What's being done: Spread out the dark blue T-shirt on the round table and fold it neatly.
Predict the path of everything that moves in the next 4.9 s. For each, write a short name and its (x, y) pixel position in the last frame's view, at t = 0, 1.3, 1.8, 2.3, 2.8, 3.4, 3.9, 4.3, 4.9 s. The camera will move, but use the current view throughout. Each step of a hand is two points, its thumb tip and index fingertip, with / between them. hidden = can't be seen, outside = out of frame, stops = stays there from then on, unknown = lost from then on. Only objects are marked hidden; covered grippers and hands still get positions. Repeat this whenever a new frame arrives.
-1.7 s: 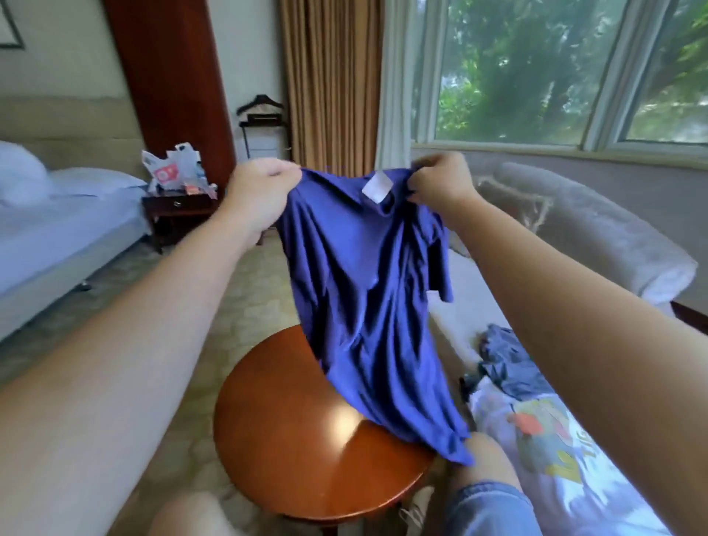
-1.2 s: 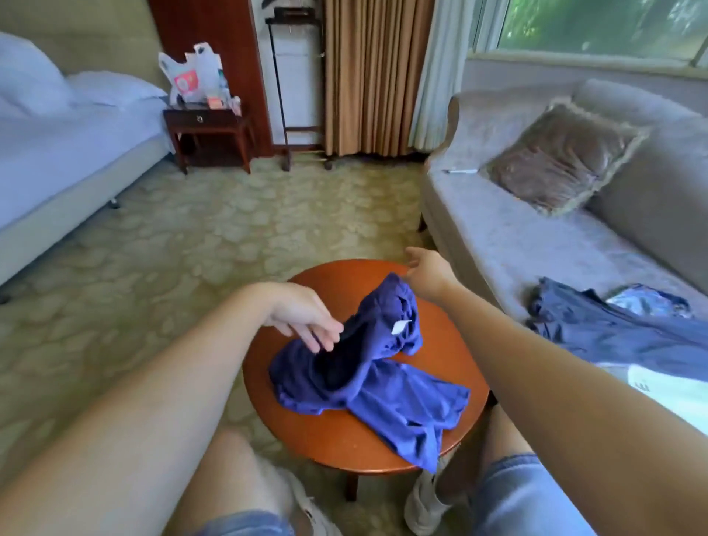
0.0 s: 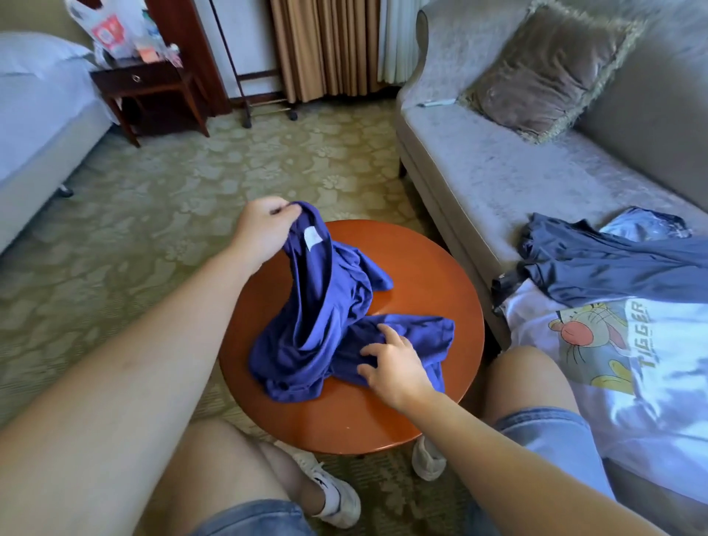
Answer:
dark blue T-shirt: (330, 315) (262, 161) (313, 260) (374, 326) (372, 343) (335, 267) (336, 217) (341, 268) hidden
left hand: (297, 208)/(296, 225) outside (178, 64)/(149, 60) (286, 235)/(277, 219) (300, 302)/(296, 310) (213, 157)/(212, 141) outside (245, 147)/(216, 131) (348, 333)/(333, 317)
right hand: (358, 365)/(358, 344) outside outside (427, 206)/(426, 214) (441, 289)/(442, 293) (440, 118)/(431, 124) outside (371, 136)/(376, 123) (386, 337)/(389, 311)

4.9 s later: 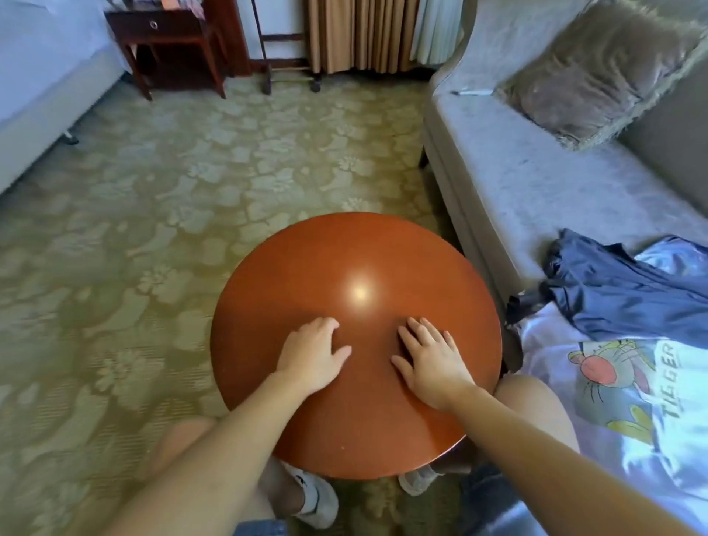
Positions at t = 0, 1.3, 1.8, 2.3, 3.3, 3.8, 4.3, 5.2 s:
dark blue T-shirt: hidden (350, 274) (350, 274) (345, 268) (375, 309) (376, 295) (363, 288) (348, 301)
left hand: (352, 340)/(338, 319) (350, 221)/(335, 223) (346, 250)/(337, 249) (337, 233)/(329, 231) (320, 284)/(299, 232) (347, 277)/(326, 253) (291, 193)/(295, 195) (341, 194)/(304, 126)
right hand: (393, 350)/(399, 320) (392, 249)/(391, 255) (367, 289)/(365, 287) (368, 253)/(363, 251) (442, 252)/(449, 263) (398, 323)/(408, 307) (415, 294)/(415, 288) (471, 313)/(469, 317)

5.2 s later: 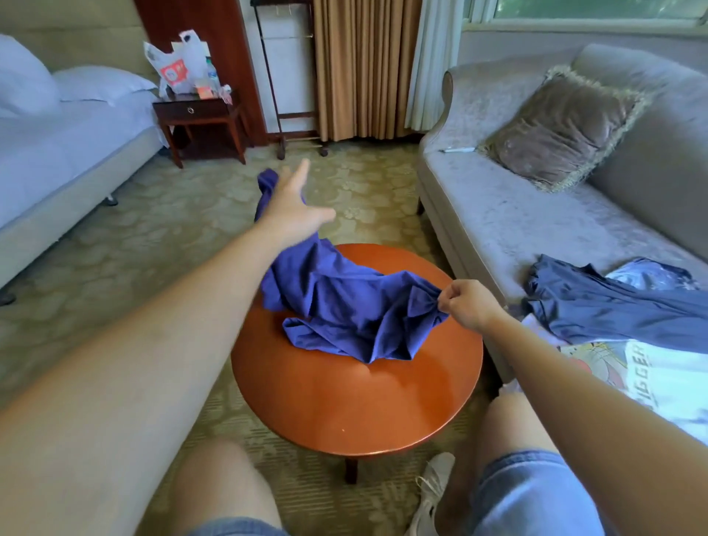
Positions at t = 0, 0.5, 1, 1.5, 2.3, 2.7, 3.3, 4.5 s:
dark blue T-shirt: (343, 296) (342, 296) (361, 305) (362, 320) (357, 327) (355, 325) (348, 307) (308, 210)
left hand: (334, 212)/(309, 168) (390, 330)/(391, 331) (375, 280)/(378, 285) (328, 247)/(336, 247) (343, 291)/(353, 290) (363, 325)/(361, 310) (352, 356)/(350, 358) (124, 72)/(131, 52)
right hand: (445, 308)/(442, 308) (424, 311)/(438, 319) (468, 295)/(462, 295) (460, 297)/(447, 292) (406, 293)/(405, 267) (393, 288)/(394, 298) (427, 282)/(422, 287) (543, 89)/(549, 83)

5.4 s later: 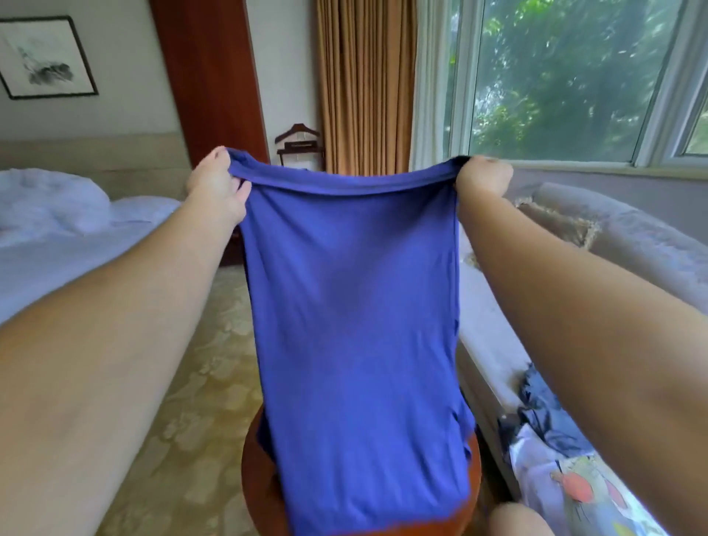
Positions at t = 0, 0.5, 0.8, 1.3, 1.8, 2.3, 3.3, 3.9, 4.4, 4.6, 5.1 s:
dark blue T-shirt: (330, 318) (332, 306) (368, 425) (370, 451) (368, 471) (366, 460) (366, 460) (367, 462) (365, 477) stops

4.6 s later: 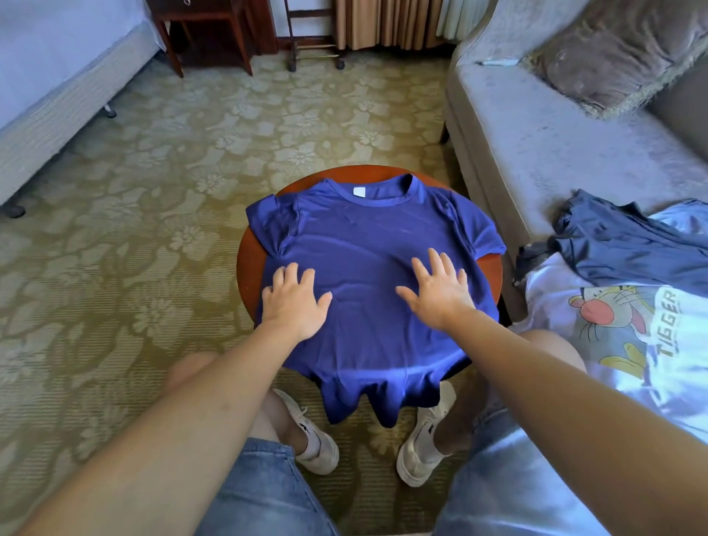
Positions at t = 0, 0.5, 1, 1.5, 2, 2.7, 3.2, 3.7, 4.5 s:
dark blue T-shirt: (370, 285) (370, 285) (371, 295) (370, 299) (366, 304) (372, 279) (351, 287) (359, 297) (353, 288)
left hand: (328, 290)/(309, 269) (324, 247)/(304, 230) (297, 244)/(296, 223) (323, 212)/(319, 195) (329, 216)/(323, 211) (266, 127)/(289, 138) outside outside outside
right hand: (401, 285)/(418, 256) (407, 249)/(422, 230) (427, 216)/(436, 207) (418, 211)/(423, 211) (416, 214)/(420, 220) (468, 102)/(470, 108) outside outside outside

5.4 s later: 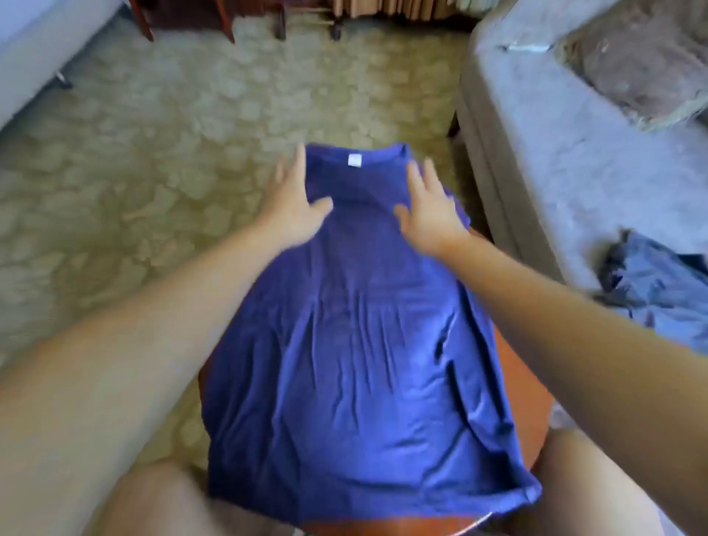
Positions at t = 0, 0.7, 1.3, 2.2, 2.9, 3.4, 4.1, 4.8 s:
dark blue T-shirt: (363, 337) (356, 298) (357, 302) (356, 298) (350, 299) (349, 300) (355, 299) (361, 285)
left hand: (329, 201)/(293, 147) (311, 365)/(289, 337) (222, 391)/(233, 368) (226, 367)/(229, 363) (225, 372)/(231, 369) (215, 389)/(219, 369) (174, 328)/(182, 327) (156, 300)/(164, 292)
right hand: (396, 208)/(413, 166) (422, 359)/(432, 316) (495, 374)/(484, 368) (535, 341)/(519, 322) (500, 361)/(488, 344) (515, 356)/(502, 340) (526, 337)/(507, 332) (583, 248)/(558, 260)

